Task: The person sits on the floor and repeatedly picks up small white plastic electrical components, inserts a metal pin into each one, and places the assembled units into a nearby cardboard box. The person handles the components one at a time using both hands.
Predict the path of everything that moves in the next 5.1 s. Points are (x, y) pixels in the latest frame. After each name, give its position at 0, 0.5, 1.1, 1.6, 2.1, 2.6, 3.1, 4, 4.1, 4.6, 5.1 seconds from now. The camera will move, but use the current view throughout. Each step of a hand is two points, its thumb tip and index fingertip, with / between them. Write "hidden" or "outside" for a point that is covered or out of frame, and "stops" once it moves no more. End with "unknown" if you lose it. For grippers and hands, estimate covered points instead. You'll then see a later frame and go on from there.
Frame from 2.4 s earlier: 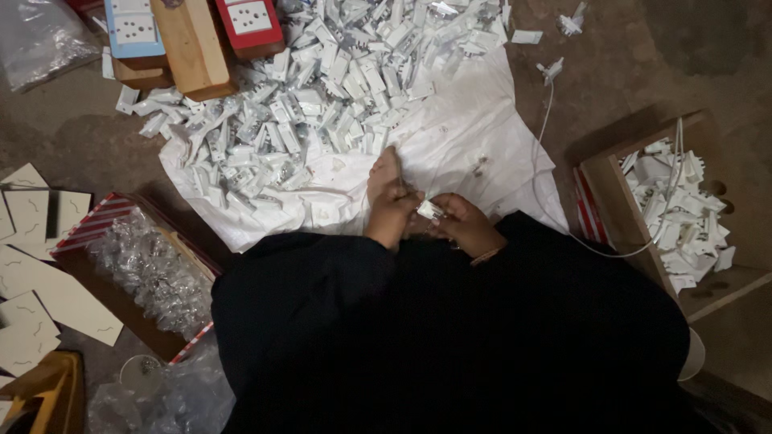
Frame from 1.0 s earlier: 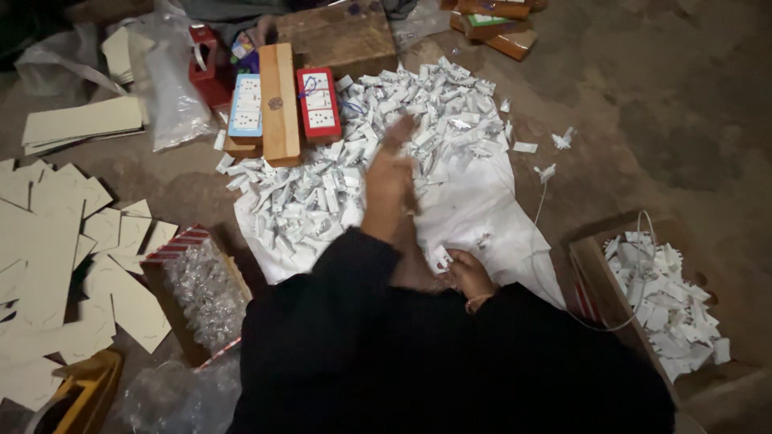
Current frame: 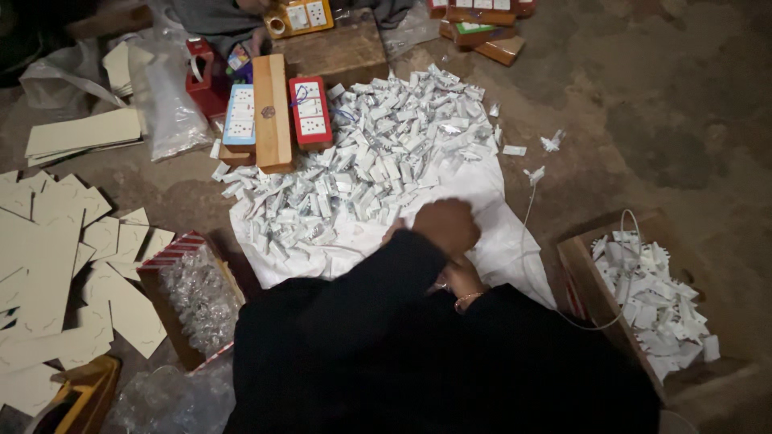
small screwdriver: hidden (415, 257) (408, 256) (407, 254) (410, 254) (340, 184) (448, 267) (406, 255) (406, 256) (392, 251) (404, 247)
white plastic switch: (425, 261) (419, 261) (415, 265) (416, 262) (419, 265) (413, 262) (427, 266) (414, 268) (415, 269) (408, 262) (421, 263)
left hand: (472, 227)/(461, 225) (416, 269)/(412, 253) (414, 269)/(408, 249) (414, 267)/(403, 264) (412, 264)/(409, 256) (346, 186)/(343, 171) (421, 293)/(441, 258) (405, 274)/(401, 258) (404, 273)/(404, 255) (398, 265)/(393, 261) (408, 264)/(402, 266)
right hand: (441, 262)/(434, 258) (431, 267)/(422, 259) (428, 270)/(421, 263) (428, 268)/(423, 267) (431, 267)/(426, 264) (428, 265)/(425, 262) (429, 264)/(425, 266) (429, 269)/(424, 263) (428, 269)/(425, 266) (434, 268)/(425, 260) (466, 244)/(462, 226)

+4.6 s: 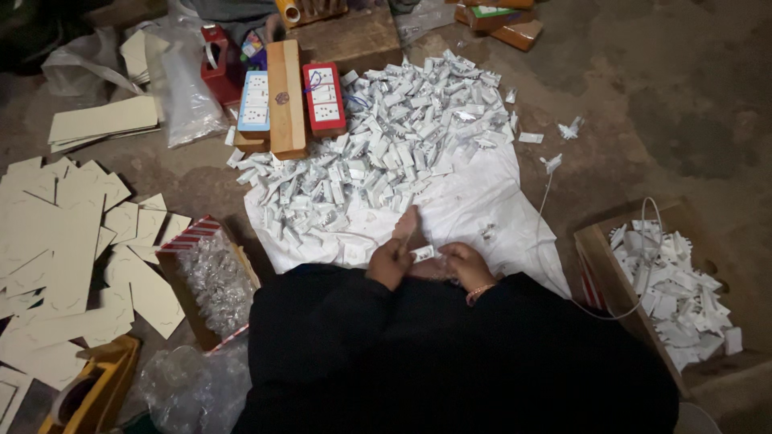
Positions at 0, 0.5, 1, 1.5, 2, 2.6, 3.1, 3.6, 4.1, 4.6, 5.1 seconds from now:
small screwdriver: (405, 241) (418, 238) (436, 186) (432, 221) (429, 248) (425, 245) (425, 246) (422, 244) (431, 253) (431, 245) (430, 244)
white plastic switch: (422, 253) (434, 255) (452, 261) stops
left hand: (412, 256)/(406, 251) (421, 255)/(415, 256) (443, 200)/(437, 197) (418, 198)/(416, 206) (438, 256)/(434, 258) (433, 258)/(431, 261) (434, 263)/(434, 263) (431, 258)/(430, 256) (434, 264)/(434, 260) (437, 256)/(433, 257) (437, 255)/(432, 256)
right hand: (447, 260)/(439, 251) (483, 236)/(479, 217) (481, 238)/(471, 223) (468, 251)/(464, 242) (453, 266)/(453, 254) (455, 265)/(455, 254) (445, 268)/(448, 263) (501, 245)/(502, 239) (438, 270)/(433, 256) (483, 268)/(485, 264) (470, 295)/(479, 295)

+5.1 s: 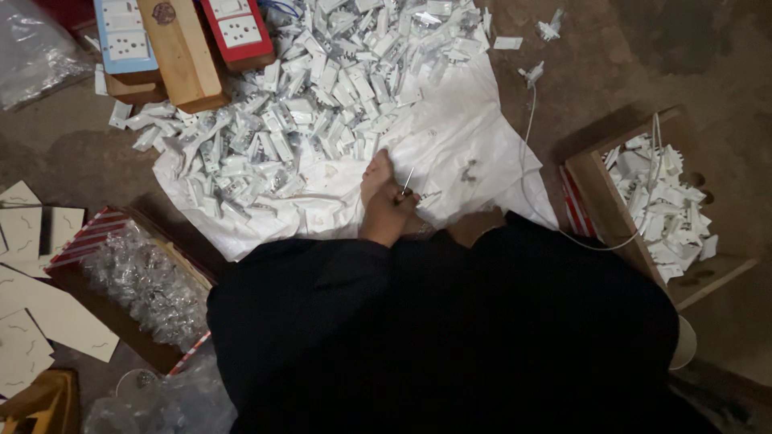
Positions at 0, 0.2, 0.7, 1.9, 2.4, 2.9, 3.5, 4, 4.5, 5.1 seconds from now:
small screwdriver: (405, 186) (408, 185) (410, 185) (403, 180) (371, 171) (397, 177) (428, 183) (431, 134) (435, 47) (441, 218)
white plastic switch: (428, 198) (428, 198) (428, 198) (711, 177) hidden hidden hidden hidden hidden hidden
white plastic switch: hidden hidden hidden hidden hidden hidden (447, 197) (460, 207) (474, 216) (471, 218)
left hand: (417, 198)/(409, 199) (416, 199)/(409, 198) (419, 199)/(409, 198) (410, 196)/(408, 195) (381, 166)/(387, 165) (402, 169)/(402, 176) (437, 203)/(434, 196) outside (442, 55)/(426, 45) (433, 229)/(436, 230)
right hand: (449, 229)/(456, 225) (449, 240)/(453, 236) (441, 209)/(435, 206) (712, 184)/(720, 168) (438, 193)/(432, 177) (409, 195)/(409, 187) (433, 208)/(438, 185) (468, 200)/(460, 188) (487, 200)/(475, 187) (481, 195)/(461, 191)

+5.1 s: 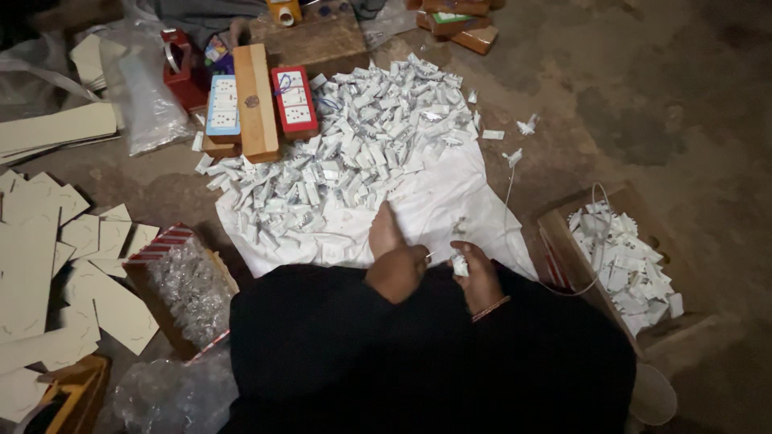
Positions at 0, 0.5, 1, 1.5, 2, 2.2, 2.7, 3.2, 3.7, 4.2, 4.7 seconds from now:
small screwdriver: (428, 256) (438, 264) (437, 270) (438, 268) (441, 261) (440, 260) (434, 251) (431, 249) (441, 260) stops
white plastic switch: (460, 265) (453, 267) (448, 270) (450, 269) (455, 270) (453, 272) (438, 263) (435, 273) (455, 268) stops
left hand: (421, 263)/(424, 266) (428, 273)/(432, 272) (432, 274)/(436, 274) (430, 274)/(433, 275) (454, 286)/(429, 269) (456, 287)/(428, 265) (431, 265)/(431, 259) (427, 262)/(425, 254) (454, 283)/(429, 267) (459, 291)/(429, 267) (460, 291)/(428, 266)
right hand: (466, 245)/(452, 243) (456, 247)/(444, 245) (450, 250)/(439, 249) (452, 251)/(441, 249) (460, 248)/(447, 250) (458, 249)/(445, 252) (450, 258)/(445, 245) (435, 266)/(429, 256) (462, 250)/(452, 249) (455, 253)/(446, 258) (453, 253)/(447, 258)

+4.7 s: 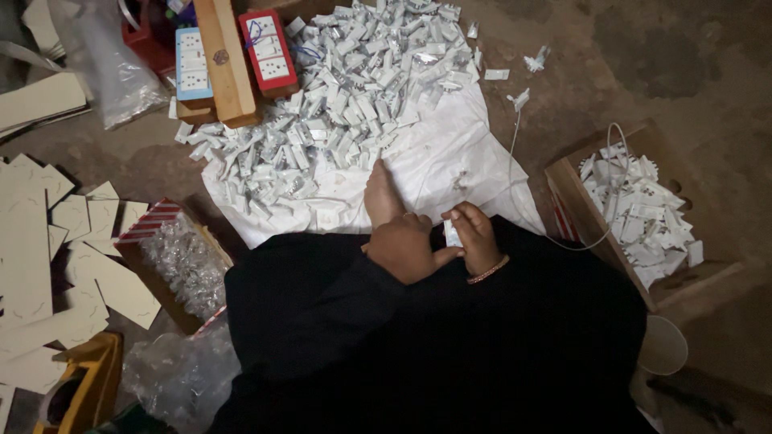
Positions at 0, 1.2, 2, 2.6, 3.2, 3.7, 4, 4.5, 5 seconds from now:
small screwdriver: (435, 227) (439, 251) (444, 242) (442, 253) (438, 257) (449, 245) (430, 218) stops
white plastic switch: (452, 234) (454, 239) (458, 235) (456, 244) (449, 245) (447, 244) (429, 215) (433, 217) (435, 219)
left hand: (459, 256)/(425, 231) (462, 270)/(432, 253) (461, 256)/(430, 249) (458, 265)/(437, 250) (457, 263)/(437, 252) (447, 248)/(453, 211) (433, 223)/(430, 195) (428, 220)/(431, 208) (416, 201)/(434, 208)
right hand: (453, 213)/(446, 218) (451, 218)/(445, 221) (455, 214)/(452, 221) (458, 219)/(450, 232) (452, 222)/(447, 230) (451, 225)/(435, 227) (436, 225)/(430, 206) (423, 242)/(430, 243) (424, 237)/(417, 230)

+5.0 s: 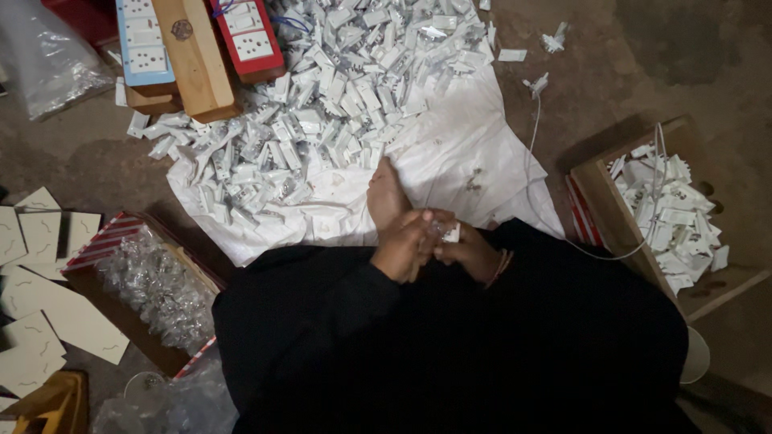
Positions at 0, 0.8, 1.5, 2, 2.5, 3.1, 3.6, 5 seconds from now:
small screwdriver: (445, 230) (445, 228) (414, 216) (417, 215) (429, 226) (393, 206) hidden hidden
white plastic switch: (450, 233) (462, 209) (440, 213) (441, 221) (446, 221) (432, 220) hidden (430, 231)
left hand: (432, 217)/(450, 222) (453, 239)/(450, 243) (437, 223)/(432, 222) (421, 226)/(426, 228) (431, 232)/(434, 217) (403, 211)/(406, 208) (466, 188)/(462, 173) (424, 225)/(422, 222)
right hand: (435, 251)/(426, 241) (470, 201)/(451, 206) (444, 215)/(431, 206) (447, 215)/(431, 216) (453, 214)/(440, 214) (427, 226)/(425, 225) (406, 244)/(406, 238) (422, 238)/(426, 227)

